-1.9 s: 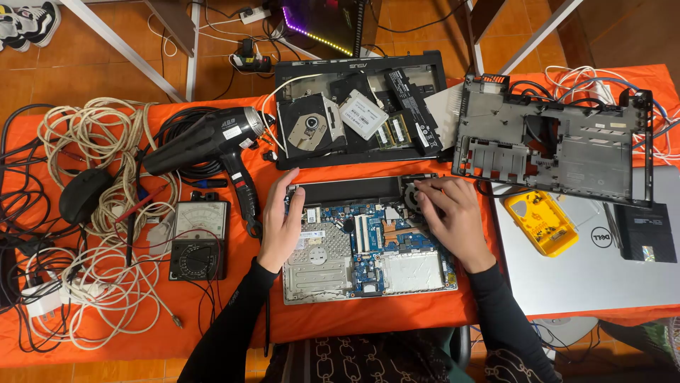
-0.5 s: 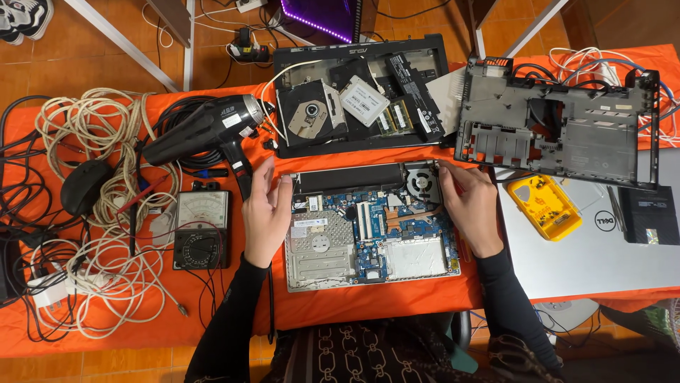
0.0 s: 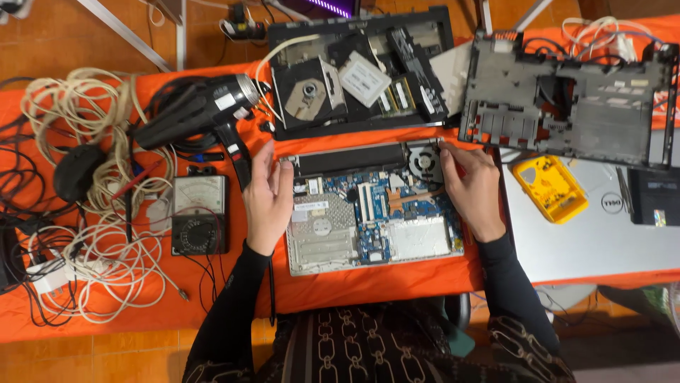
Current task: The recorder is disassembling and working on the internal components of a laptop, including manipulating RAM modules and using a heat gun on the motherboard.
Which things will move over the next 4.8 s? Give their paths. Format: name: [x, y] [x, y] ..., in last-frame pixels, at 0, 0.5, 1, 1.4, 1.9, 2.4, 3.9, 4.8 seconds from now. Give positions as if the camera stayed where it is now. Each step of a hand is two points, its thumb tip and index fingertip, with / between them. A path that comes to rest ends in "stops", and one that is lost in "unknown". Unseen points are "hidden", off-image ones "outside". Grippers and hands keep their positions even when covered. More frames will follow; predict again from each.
green RAM module with white label: [405, 94] [405, 94] [405, 94] [405, 94] [405, 94] [400, 102] [371, 178] [369, 181]
left hand: [287, 164]/[271, 143] [315, 183]/[301, 157] [290, 171]/[275, 141] [267, 176]/[257, 139] [288, 178]/[268, 143] [294, 183]/[275, 147] [358, 198]/[361, 173] [348, 195]/[358, 188]
right hand: [446, 154]/[446, 143] [428, 166]/[426, 151] [412, 177]/[420, 150] [439, 159]/[438, 146] [408, 137]/[421, 115] [396, 127]/[390, 77] [370, 207]/[380, 154] [380, 191]/[385, 164]

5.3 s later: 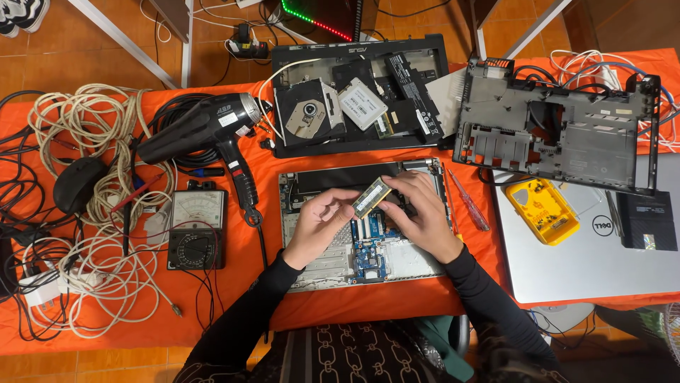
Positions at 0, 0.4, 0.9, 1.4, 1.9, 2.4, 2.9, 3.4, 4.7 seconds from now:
green RAM module with white label: [371, 197] [373, 197] [375, 197] [371, 202] [368, 196] [361, 205] [364, 209] [370, 208] [374, 200]
left hand: [352, 210]/[361, 197] [354, 214]/[363, 196] [350, 211]/[354, 202] [346, 204]/[353, 196] [349, 209]/[343, 173] [345, 206]/[338, 173] [351, 210]/[347, 183] [356, 215]/[361, 198] [356, 225]/[358, 192]
right hand: [381, 207]/[386, 179] [381, 207]/[386, 180] [381, 209]/[387, 180] [377, 221]/[380, 186] [374, 223]/[385, 196] [366, 239]/[375, 188] [364, 237]/[368, 190] [365, 235]/[378, 188] [372, 228]/[384, 181]

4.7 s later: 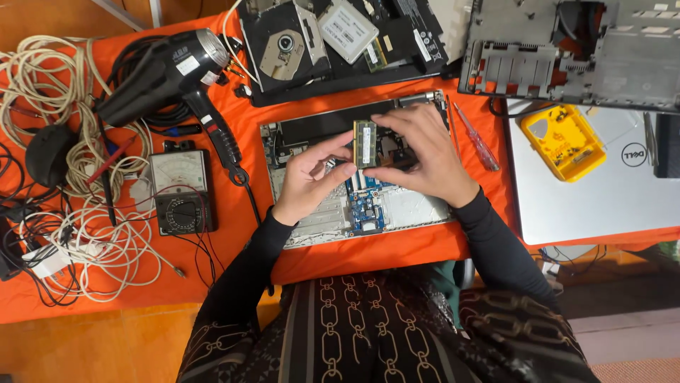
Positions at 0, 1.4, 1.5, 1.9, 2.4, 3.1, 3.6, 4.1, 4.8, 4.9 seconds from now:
green RAM module with white label: [364, 145] [369, 166] [369, 165] [372, 169] [372, 168] [370, 167] [367, 159] stops
left hand: [352, 172]/[352, 134] [357, 192]/[346, 148] [358, 192]/[347, 147] [360, 195]/[344, 152] [361, 195]/[344, 151] [362, 199]/[344, 152] [367, 191]/[345, 137] stops
right hand: [368, 175]/[378, 119] [373, 190]/[370, 144] [373, 190]/[371, 144] [375, 192]/[373, 149] [374, 191]/[370, 148] [372, 192]/[368, 146] [369, 169]/[374, 130] [367, 168]/[375, 135] stops

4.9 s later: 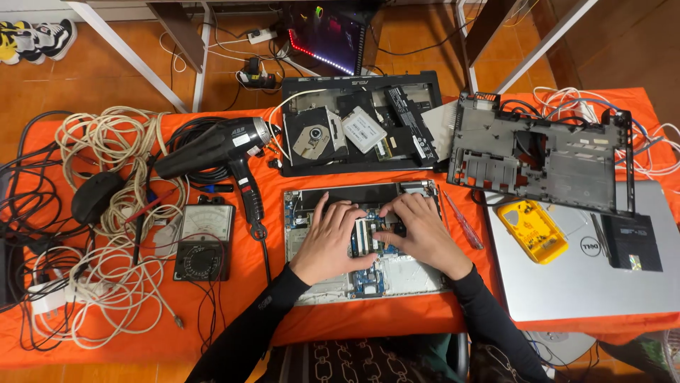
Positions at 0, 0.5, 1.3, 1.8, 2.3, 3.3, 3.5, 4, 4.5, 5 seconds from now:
green RAM module with white label: [384, 147] [384, 147] [384, 147] [387, 150] [404, 139] [356, 211] [356, 213] [360, 218] [364, 225] [368, 222]
left hand: [374, 257]/[360, 214] [373, 260]/[361, 215] [371, 245]/[360, 215] [354, 225]/[352, 206] [347, 219]/[345, 202] [353, 224]/[355, 202] [353, 228]/[349, 199] [355, 233]/[352, 201] [359, 241]/[358, 197] [365, 253]/[360, 195]
right hand: [376, 240]/[383, 216] [375, 243]/[382, 219] [381, 230]/[386, 206] [378, 156]/[397, 142] [410, 145]/[416, 138] [360, 238]/[364, 194] [360, 242]/[364, 196] [365, 246]/[370, 202] [367, 250]/[373, 204] [371, 246]/[379, 201]

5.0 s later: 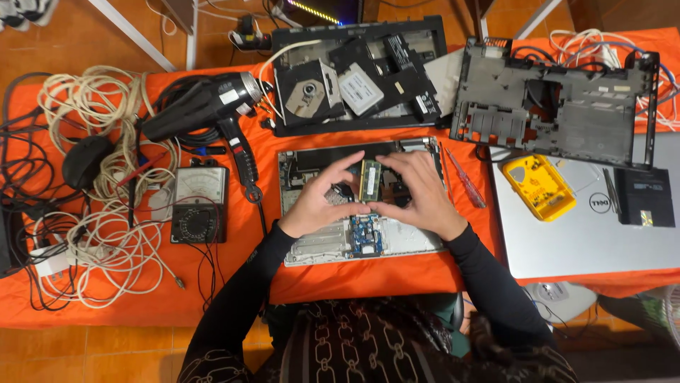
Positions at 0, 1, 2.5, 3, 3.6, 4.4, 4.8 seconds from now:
green RAM module with white label: [370, 181] [371, 195] [367, 200] stops
left hand: [367, 214]/[362, 152] [359, 228]/[354, 178] [360, 225]/[354, 185] [360, 224]/[354, 185] [361, 230]/[352, 188] [360, 229]/[350, 189] [364, 228]/[353, 183]
right hand: [374, 207]/[382, 159] [375, 218]/[377, 178] [372, 222]/[370, 182] [372, 223]/[369, 182] [375, 198]/[381, 189] [370, 202]/[375, 196] [368, 198]/[385, 182]

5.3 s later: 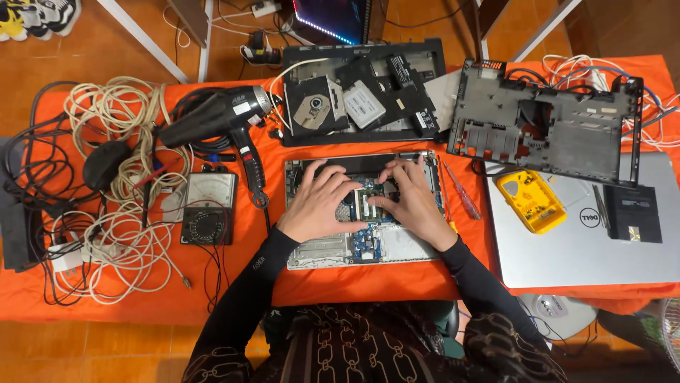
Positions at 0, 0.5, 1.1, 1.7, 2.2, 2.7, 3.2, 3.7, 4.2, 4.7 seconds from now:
left hand: [366, 228]/[358, 185] [365, 226]/[357, 186] [365, 227]/[358, 189] [366, 226]/[357, 191] [367, 227]/[358, 191] [368, 227]/[359, 190] [368, 226]/[359, 190] [364, 229]/[356, 186] [296, 150]/[308, 134] [264, 160]/[233, 139]
right hand: [370, 202]/[382, 180] [374, 192]/[379, 178] [381, 183]/[384, 174] [381, 184]/[385, 177] [379, 189]/[381, 181] [377, 192]/[378, 185] [375, 193]/[374, 184] [377, 187]/[376, 180] [432, 206]/[435, 192] [437, 219]/[438, 210]

